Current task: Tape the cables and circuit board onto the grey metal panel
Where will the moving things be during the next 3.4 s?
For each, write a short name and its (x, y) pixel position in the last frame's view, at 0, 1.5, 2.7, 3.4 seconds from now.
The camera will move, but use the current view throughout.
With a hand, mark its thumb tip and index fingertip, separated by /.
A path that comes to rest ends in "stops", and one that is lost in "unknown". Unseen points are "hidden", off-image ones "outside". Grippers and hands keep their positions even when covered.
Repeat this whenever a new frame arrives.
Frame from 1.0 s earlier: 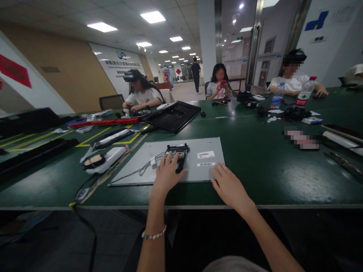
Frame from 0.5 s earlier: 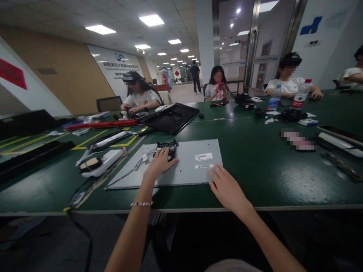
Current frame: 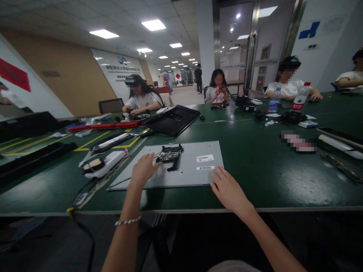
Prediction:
grey metal panel: (172, 165) (172, 165) (188, 165) (212, 166)
left hand: (160, 163)/(156, 155) (172, 146)/(175, 145) (159, 147)/(155, 150) (177, 151)/(170, 155)

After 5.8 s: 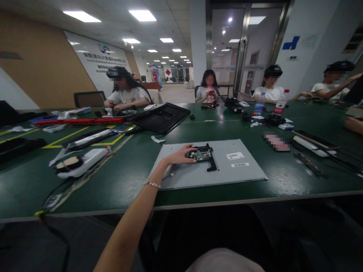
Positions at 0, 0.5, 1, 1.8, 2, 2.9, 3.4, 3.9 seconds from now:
strip of grey tape: (158, 140) (158, 140) (158, 140) (158, 140) (158, 140) (180, 139) (193, 138) (204, 147)
left hand: (195, 162)/(198, 150) (194, 163)/(194, 142) (193, 163)/(194, 144) (196, 167)/(198, 147) (199, 168)/(200, 149) (159, 140)/(162, 140) (190, 139)/(194, 138) (201, 147)/(204, 147)

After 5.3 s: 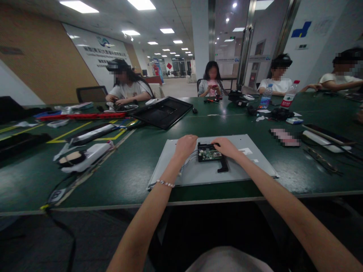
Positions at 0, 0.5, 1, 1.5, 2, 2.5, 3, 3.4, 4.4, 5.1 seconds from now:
strip of grey tape: (205, 141) (205, 140) (205, 137) (204, 141) (197, 141) (188, 153) (186, 161) stops
left hand: (196, 140)/(198, 140) (195, 140)/(198, 139) (199, 143)/(206, 136) (202, 145)/(209, 136) (188, 139)/(191, 134) (190, 142)/(191, 144) (186, 159)/(185, 160) stops
right hand: (215, 145)/(210, 145) (216, 143)/(210, 140) (208, 145)/(204, 135) (208, 143)/(205, 143) (207, 147)/(202, 147) (197, 160)/(189, 161) (193, 164)/(187, 166) (194, 167)/(188, 168) (192, 170)/(190, 171) (192, 173)/(192, 177)

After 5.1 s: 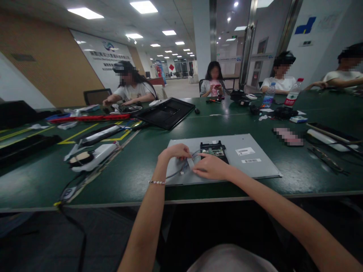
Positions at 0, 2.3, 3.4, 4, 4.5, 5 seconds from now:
grey metal panel: (213, 159) (192, 158) (167, 158) (159, 158) stops
circuit board in black bracket: (213, 151) (213, 151) (213, 151) (213, 151) (159, 148) (156, 146)
strip of grey tape: (191, 162) hidden (135, 161) (135, 161) (135, 161) hidden
left hand: (191, 158)/(187, 158) (173, 135)/(168, 131) (194, 157)/(193, 152) (195, 171)/(195, 160) (167, 160)/(161, 150) (154, 156)/(152, 146)

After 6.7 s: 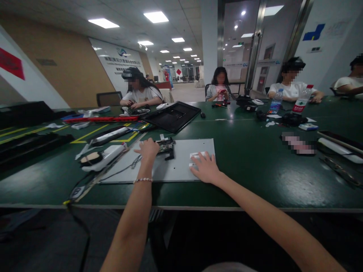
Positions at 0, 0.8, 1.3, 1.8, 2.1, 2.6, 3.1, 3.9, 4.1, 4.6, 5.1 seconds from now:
grey metal panel: (164, 161) (187, 165) (200, 167) (204, 166) (221, 166) stops
circuit board in black bracket: (165, 147) (165, 147) (165, 147) (165, 147) (165, 147) (165, 147) (196, 151) (211, 153) (212, 153) (213, 154) (214, 157)
right hand: (190, 168)/(192, 157) (216, 173)/(214, 160) (251, 176)/(247, 164) (254, 179)/(249, 168) (255, 179)/(250, 167) (256, 178)/(251, 167) (256, 178)/(251, 167) (251, 181)/(245, 166) (249, 181)/(244, 168) (249, 181)/(244, 168) (217, 149)/(215, 141)

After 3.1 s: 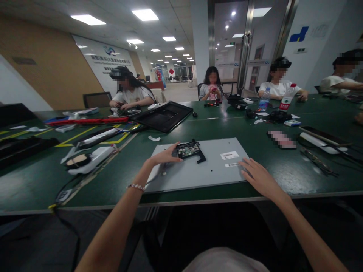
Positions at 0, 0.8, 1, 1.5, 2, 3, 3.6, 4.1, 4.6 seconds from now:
circuit board in black bracket: (188, 150) (203, 151) (203, 152) (204, 153) (205, 155) (206, 156) (208, 157) (206, 159) (205, 159)
left hand: (182, 159)/(180, 142) (196, 161)/(194, 144) (197, 160)/(193, 142) (196, 162)/(194, 143) (196, 165)/(194, 142) (162, 140)/(160, 139) (160, 140)/(160, 143) (160, 142)/(160, 143) (159, 144)/(160, 144)
right hand: (243, 173)/(239, 163) (238, 176)/(233, 163) (236, 176)/(233, 165) (237, 176)/(233, 164) (207, 147)/(205, 140) (211, 150)/(207, 144) (213, 151)/(208, 144) (211, 153)/(206, 147) (209, 153)/(205, 148)

